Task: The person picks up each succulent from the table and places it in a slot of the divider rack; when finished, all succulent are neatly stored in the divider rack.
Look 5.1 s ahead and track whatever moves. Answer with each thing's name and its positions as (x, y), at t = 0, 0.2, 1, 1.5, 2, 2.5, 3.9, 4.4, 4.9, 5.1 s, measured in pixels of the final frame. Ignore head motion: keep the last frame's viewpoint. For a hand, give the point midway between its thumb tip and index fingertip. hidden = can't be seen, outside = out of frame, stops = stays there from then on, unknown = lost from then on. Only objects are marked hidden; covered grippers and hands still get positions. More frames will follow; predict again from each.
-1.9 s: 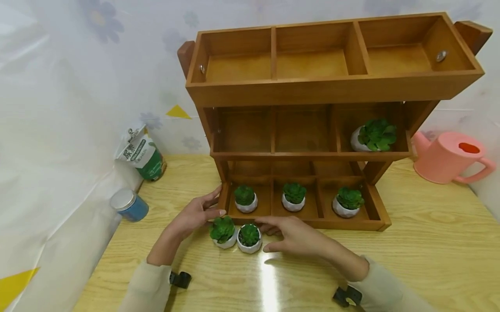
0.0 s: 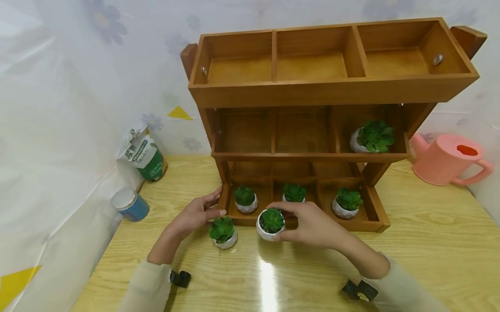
small succulent in white pot: (271, 224) (277, 216) (302, 174) (311, 150) (307, 131) (304, 134) (304, 139) stops
right hand: (271, 224) (277, 216) (304, 173) (314, 151) (309, 129) (307, 133) (314, 156) (278, 203) (248, 225) (241, 229)

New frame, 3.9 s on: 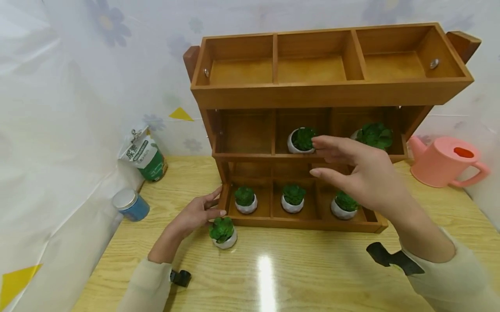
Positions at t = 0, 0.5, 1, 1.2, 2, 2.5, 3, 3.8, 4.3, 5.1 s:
leafy succulent in white pot: (223, 233) (223, 233) (223, 233) (223, 233) (220, 235) (216, 240) (225, 232) (248, 182) (252, 160) (246, 133)
right hand: (314, 157) (278, 203) (248, 225) (241, 228) (225, 233) (216, 241) (224, 232) (249, 184) (253, 161) (247, 134)

